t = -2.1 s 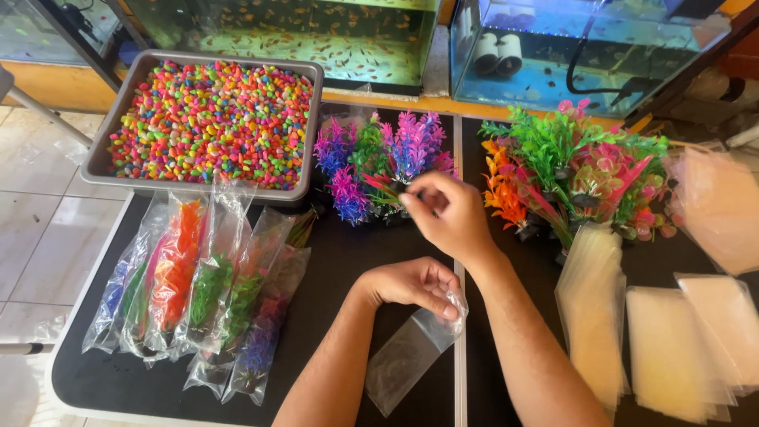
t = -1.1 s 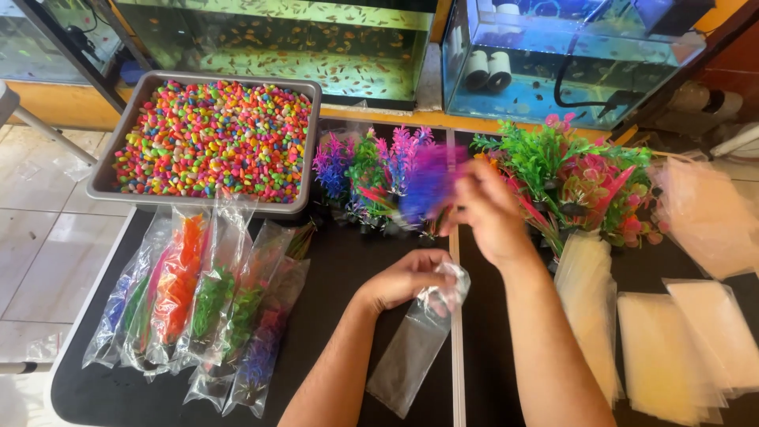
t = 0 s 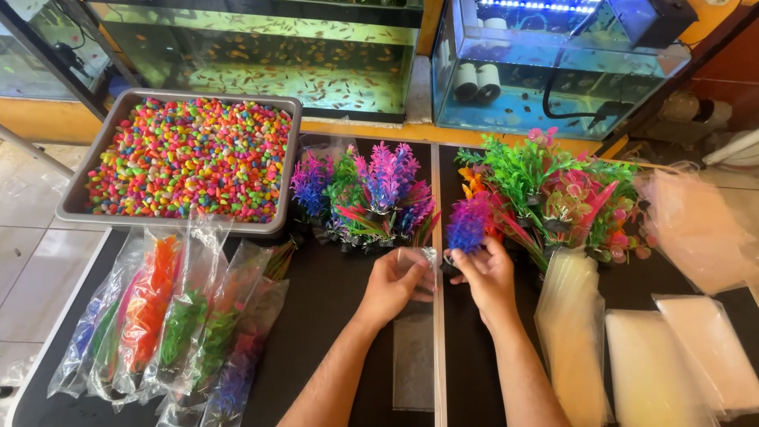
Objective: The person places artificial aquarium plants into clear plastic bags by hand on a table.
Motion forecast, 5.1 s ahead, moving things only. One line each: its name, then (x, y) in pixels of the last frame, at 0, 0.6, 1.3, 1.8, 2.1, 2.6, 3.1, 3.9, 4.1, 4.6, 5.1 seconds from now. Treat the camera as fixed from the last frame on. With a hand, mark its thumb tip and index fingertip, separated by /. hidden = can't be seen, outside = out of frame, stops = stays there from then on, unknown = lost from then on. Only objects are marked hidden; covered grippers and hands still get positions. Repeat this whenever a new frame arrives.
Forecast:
blue and magenta artificial plant: (466, 228) (495, 232) (486, 243) (462, 235) (463, 232) (473, 253) (468, 261) (482, 256) (478, 259) (485, 256) (474, 265)
narrow clear plastic bag: (414, 329) (409, 345) (406, 342) (405, 345) (405, 347) (402, 357) (403, 355) (405, 349) (407, 350) (410, 348) (400, 365)
left hand: (426, 260)/(428, 266) (446, 280)/(445, 278) (444, 277)/(441, 275) (450, 284)/(446, 278) (452, 281)/(449, 274) (452, 299)/(451, 289) (453, 286)/(453, 266) (456, 287)/(457, 276) (459, 289)/(460, 277) (449, 278)/(453, 257) (458, 303)/(447, 293)
right hand: (452, 251)/(464, 236) (460, 251)/(485, 237) (450, 259)/(476, 242) (448, 266)/(468, 243) (453, 263)/(468, 244) (467, 259)/(480, 221) (456, 257)/(473, 234) (475, 248)/(498, 219) (466, 256)/(488, 230) (477, 253)/(495, 231) (467, 259)/(478, 238)

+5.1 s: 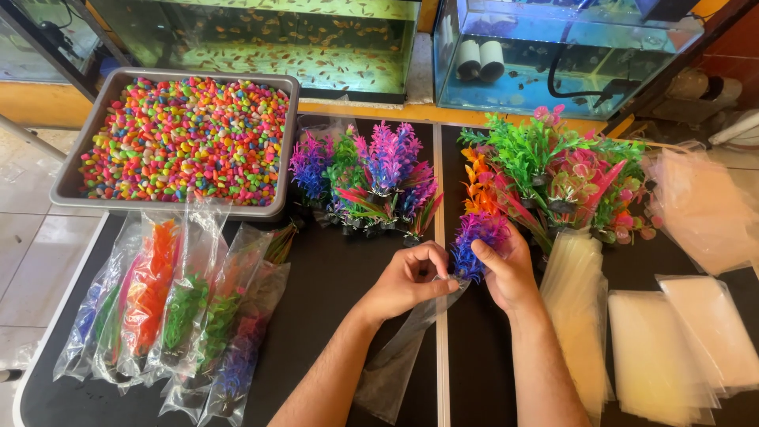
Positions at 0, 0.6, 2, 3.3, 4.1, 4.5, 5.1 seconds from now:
blue and magenta artificial plant: (477, 247) (477, 247) (458, 222) (472, 253) (464, 257) (472, 252) (471, 253)
narrow clear plastic bag: (402, 346) (408, 348) (413, 324) (408, 332) (408, 331) (416, 331) (429, 340)
left hand: (460, 285)/(449, 276) (452, 277)/(450, 261) (445, 251)/(445, 219) (456, 281)/(450, 229) (452, 276)/(441, 226) (456, 277)/(447, 228) (461, 292)/(462, 244)
right hand: (469, 241)/(481, 220) (473, 245)/(483, 226) (454, 263)/(455, 263) (464, 247)/(472, 224) (460, 251)/(464, 240) (477, 260)/(476, 210) (480, 258)/(487, 234)

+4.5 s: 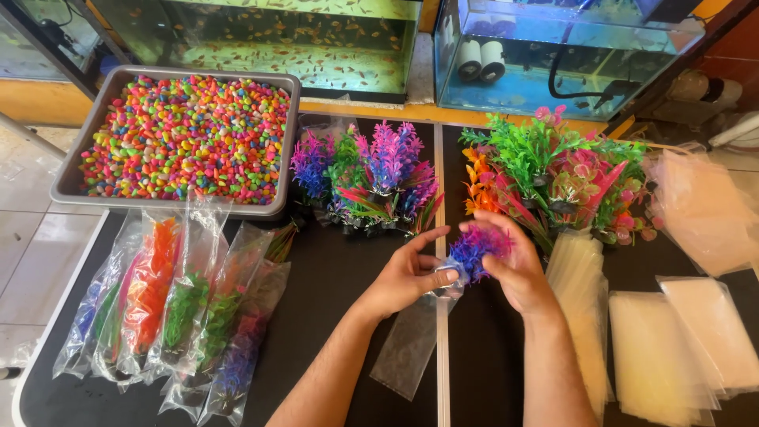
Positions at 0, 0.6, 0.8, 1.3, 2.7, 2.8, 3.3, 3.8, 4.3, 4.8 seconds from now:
blue and magenta artificial plant: (473, 253) (472, 254) (462, 254) (447, 238) (462, 252) (463, 254) (465, 262) (470, 262) (468, 265) (474, 248)
narrow clear plastic bag: (417, 331) (430, 341) (432, 344) (432, 317) (428, 333) (437, 339) (460, 347) (462, 349) (446, 351) (419, 319)
left hand: (457, 278)/(449, 229) (462, 293)/(463, 244) (463, 295)/(455, 232) (453, 277)/(427, 212) (462, 288)/(442, 253) (460, 277)/(450, 263) (456, 283)/(461, 275) (468, 283)/(466, 280) (444, 280)/(462, 271) (463, 272)/(460, 262)
right hand: (479, 261)/(477, 211) (481, 258)/(488, 235) (471, 255)/(478, 228) (456, 263)/(454, 254) (468, 242)/(469, 212) (467, 241)/(465, 218) (462, 248)/(461, 228) (466, 253)/(463, 229) (468, 254)/(464, 229) (481, 241)/(484, 205)

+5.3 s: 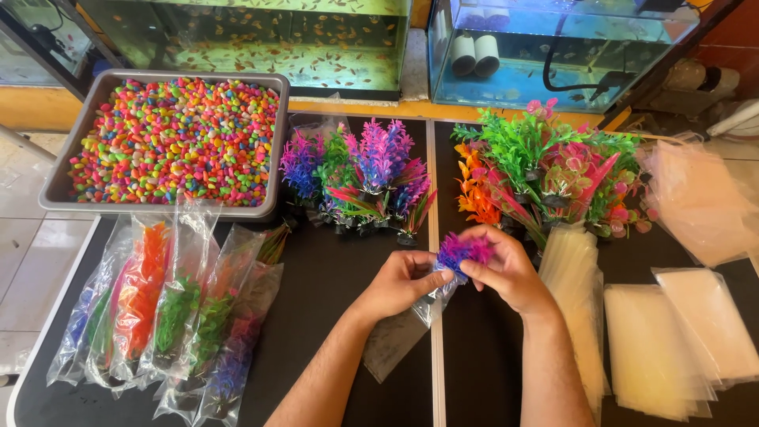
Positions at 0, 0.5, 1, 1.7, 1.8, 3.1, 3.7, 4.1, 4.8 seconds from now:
blue and magenta artificial plant: (457, 259) (467, 255) (463, 257) (449, 262) (450, 264) (457, 266) (448, 258) (431, 233) (434, 236)
narrow clear plastic bag: (409, 324) (411, 319) (411, 308) (410, 310) (410, 312) (410, 309) (408, 306) (407, 278) (409, 279)
left hand: (454, 276)/(454, 273) (456, 279)/(438, 234) (454, 278)/(450, 261) (459, 280)/(456, 267) (456, 284)/(454, 270) (452, 283)/(452, 273) (449, 285)/(449, 266) (433, 263)/(420, 221) (434, 265)/(420, 214)
right hand: (458, 266)/(459, 245) (463, 250)/(471, 235) (469, 251)/(466, 222) (448, 262)/(450, 237) (449, 269)/(443, 233) (468, 266)/(463, 245) (458, 255)/(456, 234) (434, 257)/(433, 245) (436, 256)/(442, 246)

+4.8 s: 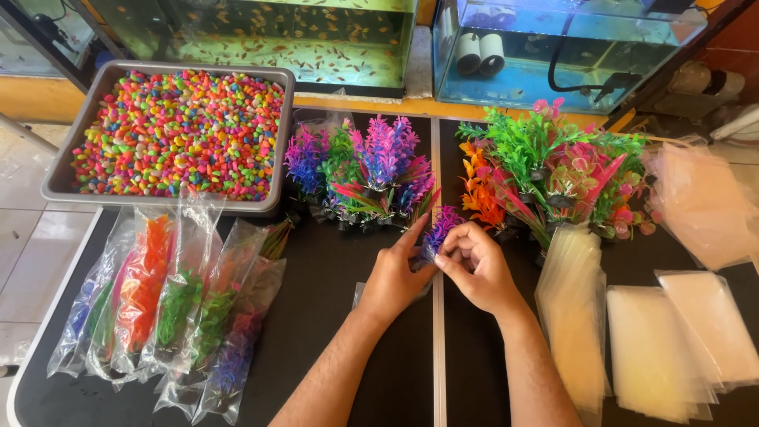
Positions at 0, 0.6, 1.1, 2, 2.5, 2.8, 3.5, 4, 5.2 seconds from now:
blue and magenta artificial plant: (438, 236) (446, 242) (450, 255) (429, 236) (436, 241) (447, 244) (459, 247) (454, 248) (427, 234)
narrow clear plastic bag: (412, 279) (412, 277) (419, 298) (420, 294) (420, 296) (422, 292) (444, 303) (424, 290) (410, 287)
left hand: (437, 265)/(424, 213) (443, 270)/(429, 216) (453, 266)/(448, 259) (447, 240)/(450, 245) (450, 244)/(457, 247) (439, 243)/(450, 239) (443, 255)/(418, 222) (445, 257)/(444, 247) (436, 244)/(419, 232)
right hand: (439, 256)/(445, 246) (491, 232)/(502, 216) (463, 240)/(468, 231) (440, 252)/(441, 237) (439, 256)/(444, 254) (456, 247)/(463, 248) (463, 238)/(480, 229) (473, 229)/(482, 203) (434, 246)/(436, 233)

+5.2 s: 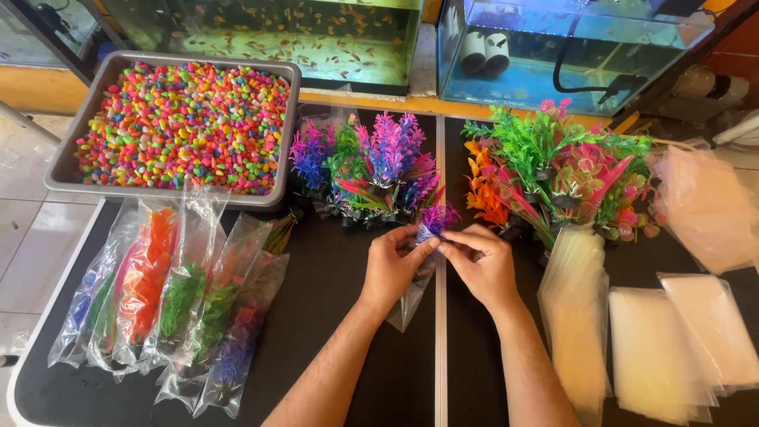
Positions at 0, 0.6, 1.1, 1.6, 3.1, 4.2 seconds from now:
blue and magenta artificial plant: (432, 232) (437, 230) (447, 239) (450, 248) (439, 251) (447, 255)
narrow clear plastic bag: (414, 285) (417, 282) (419, 286) (421, 287) (417, 298) (440, 310)
left hand: (441, 242)/(424, 230) (439, 246)/(427, 226) (450, 261)/(440, 223) (447, 265)/(440, 225) (442, 247)/(430, 223) (432, 246)/(433, 247)
right hand: (438, 244)/(442, 231) (449, 239)/(447, 238) (451, 249)/(452, 251) (462, 259)/(463, 258) (464, 237)/(467, 221) (466, 240)/(468, 242)

